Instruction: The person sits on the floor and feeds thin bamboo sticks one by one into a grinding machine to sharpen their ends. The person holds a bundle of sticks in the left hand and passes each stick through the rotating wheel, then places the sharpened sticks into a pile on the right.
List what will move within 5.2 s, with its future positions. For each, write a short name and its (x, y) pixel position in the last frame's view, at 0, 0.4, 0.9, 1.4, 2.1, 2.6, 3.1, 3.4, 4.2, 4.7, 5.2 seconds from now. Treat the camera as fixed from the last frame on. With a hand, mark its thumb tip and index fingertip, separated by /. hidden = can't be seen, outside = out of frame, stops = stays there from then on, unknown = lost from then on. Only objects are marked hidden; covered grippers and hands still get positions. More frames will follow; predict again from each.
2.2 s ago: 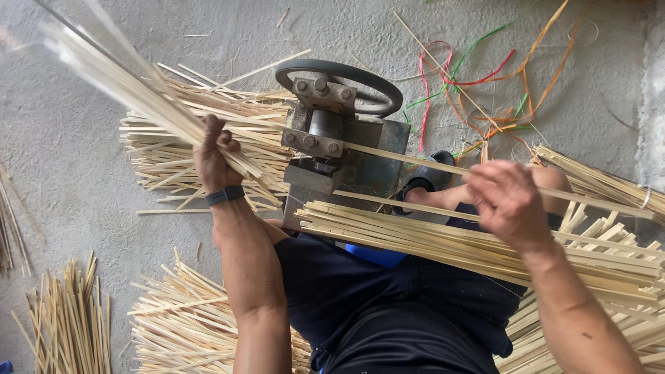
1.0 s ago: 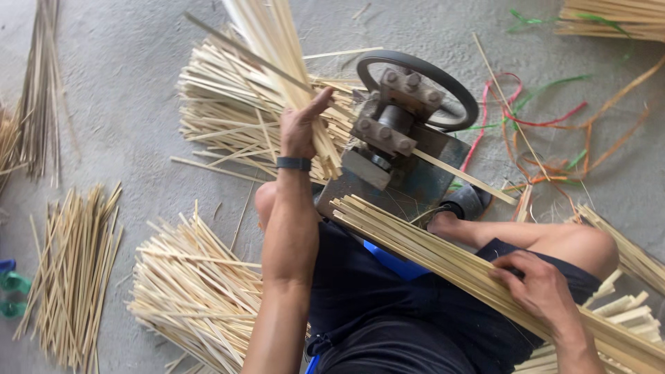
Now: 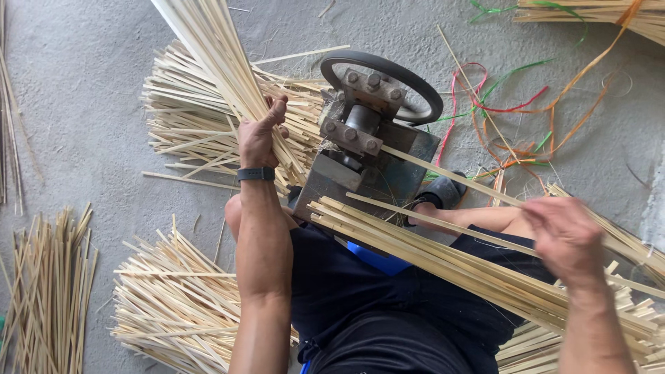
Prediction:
bundle of pale shaved bamboo sticks: (234, 78) (243, 77) (217, 70) (243, 73) (212, 77) (240, 74) (231, 71) (204, 78) (194, 79) (236, 70) (212, 83)
thin bamboo stick: (509, 199) (315, 118) hidden hidden hidden hidden hidden hidden hidden hidden hidden
thin bamboo stick: (504, 244) (503, 243) (526, 212) (287, 101) hidden hidden hidden hidden hidden hidden hidden
thin bamboo stick: hidden hidden hidden hidden (534, 213) (380, 147) (166, 57) hidden hidden hidden hidden
thin bamboo stick: hidden hidden hidden hidden hidden hidden (541, 214) (475, 186) hidden hidden hidden
thin bamboo stick: hidden hidden hidden hidden hidden hidden (491, 254) (491, 254) (535, 216) (266, 97) hidden
thin bamboo stick: hidden hidden hidden hidden hidden hidden hidden hidden hidden (484, 257) (525, 214)
left hand: (281, 102)/(272, 96) (283, 97)/(279, 93) (246, 89)/(256, 97) (284, 94)/(279, 87) (255, 94)/(258, 96) (291, 98)/(287, 95) (262, 93)/(266, 92) (262, 94)/(255, 91) (235, 92)/(248, 102) (285, 102)/(286, 95) (254, 97)/(260, 103)
right hand: (521, 214)/(524, 206) (480, 240)/(485, 229) (512, 210)/(516, 201) (476, 258)/(476, 253) (571, 236)/(574, 229) (466, 249)/(467, 237) (559, 217)/(564, 214) (490, 223)/(494, 213) (521, 214)/(523, 202) (473, 259)/(474, 253) (550, 227)/(555, 219)

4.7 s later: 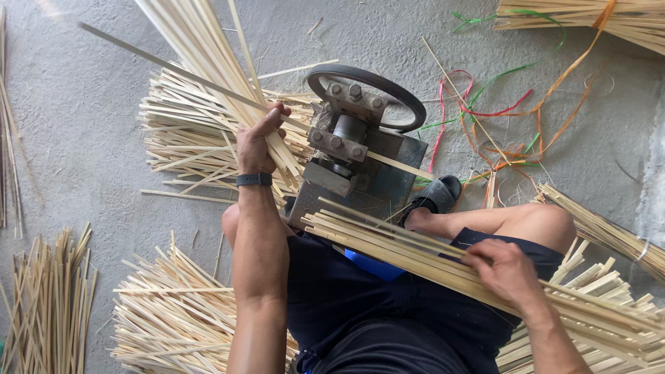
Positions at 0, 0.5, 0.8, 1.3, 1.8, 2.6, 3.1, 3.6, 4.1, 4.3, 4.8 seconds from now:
bundle of pale shaved bamboo sticks: (229, 81) (206, 95) (227, 89) (236, 84) (211, 89) (223, 79) (231, 87) (233, 86) (207, 85) (228, 83) (225, 75)
thin bamboo stick: (478, 256) (515, 211) (483, 201) (161, 71) hidden hidden hidden hidden hidden hidden hidden
thin bamboo stick: hidden (479, 261) (479, 261) (488, 253) (513, 212) (133, 68) hidden hidden hidden hidden hidden
thin bamboo stick: hidden hidden hidden hidden hidden (515, 237) (504, 205) (182, 85) hidden hidden hidden
thin bamboo stick: hidden hidden hidden hidden hidden (505, 248) (504, 247) (513, 228) (455, 189) (317, 135) (156, 61)
left hand: (277, 111)/(277, 103) (247, 107)/(253, 112) (276, 117)/(272, 107) (272, 109)/(277, 110) (256, 111)/(255, 110) (253, 106)/(262, 107) (274, 120)/(268, 110) (273, 112)/(276, 109) (259, 114)/(254, 108) (281, 112)/(279, 107) (264, 99)/(266, 99)
right hand: (467, 258)/(468, 252) (540, 223)/(544, 216) (476, 242)/(477, 225) (477, 250)/(474, 245) (497, 208)/(498, 201) (518, 244)/(519, 234) (477, 212)/(483, 200) (521, 225)/(520, 222) (460, 227)/(464, 219) (446, 262)/(447, 259) (494, 230)/(494, 225)

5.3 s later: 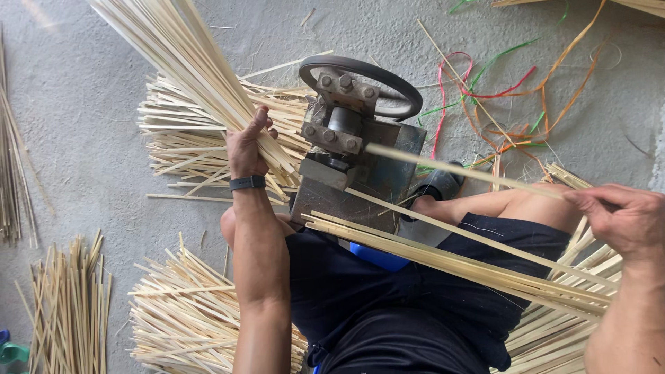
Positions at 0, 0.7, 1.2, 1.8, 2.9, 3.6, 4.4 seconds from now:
bundle of pale shaved bamboo sticks: (213, 85) (226, 87) (182, 89) (220, 83) (241, 103) (219, 105) (231, 88)
thin bamboo stick: (525, 187) (259, 110) hidden hidden hidden hidden hidden
thin bamboo stick: (499, 246) (502, 237) (504, 185) (182, 77) hidden hidden hidden
thin bamboo stick: hidden hidden hidden (498, 232) (272, 98) hidden hidden
thin bamboo stick: hidden hidden hidden (459, 258) (445, 245) (513, 187) (205, 84)
left hand: (262, 111)/(254, 106) (269, 106)/(268, 102) (231, 104)/(235, 104) (261, 100)/(263, 95) (251, 89)/(259, 83) (245, 101)/(241, 98) (257, 96)/(263, 95)
right hand: (564, 191)/(572, 193) (482, 233)/(480, 226) (467, 189)/(469, 174) (495, 235)/(493, 226) (442, 242)/(445, 234) (545, 194)/(549, 195) (440, 255)/(443, 246)

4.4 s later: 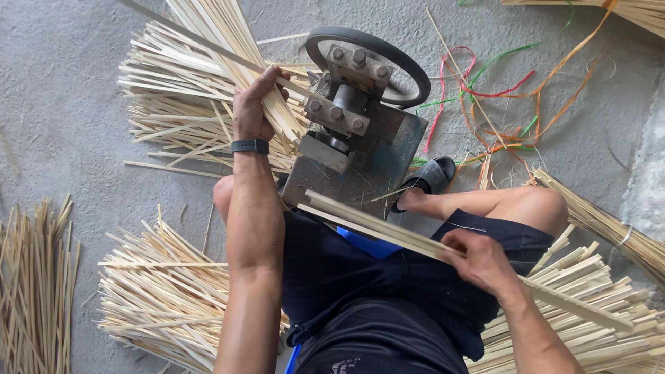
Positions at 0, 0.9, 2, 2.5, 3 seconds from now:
bundle of pale shaved bamboo sticks: (244, 57) (228, 73) (197, 58) (233, 60) (189, 59)
bundle of flat tan bamboo strips: (468, 262) (449, 253) (449, 253) hidden hidden
thin bamboo stick: (468, 257) (516, 192) hidden hidden hidden
thin bamboo stick: hidden (475, 238) (512, 182) (241, 61) hidden
thin bamboo stick: hidden (467, 254) (467, 254) (507, 229) (462, 168)
left hand: (272, 69)/(277, 69) (250, 71)/(246, 71) (240, 68)/(241, 67) (268, 72)/(269, 65) (237, 77)/(234, 68)
right hand: (441, 252)/(444, 243) (536, 192)/(536, 191) (485, 201)/(490, 190) (500, 227)/(499, 218) (462, 199)/(469, 181)

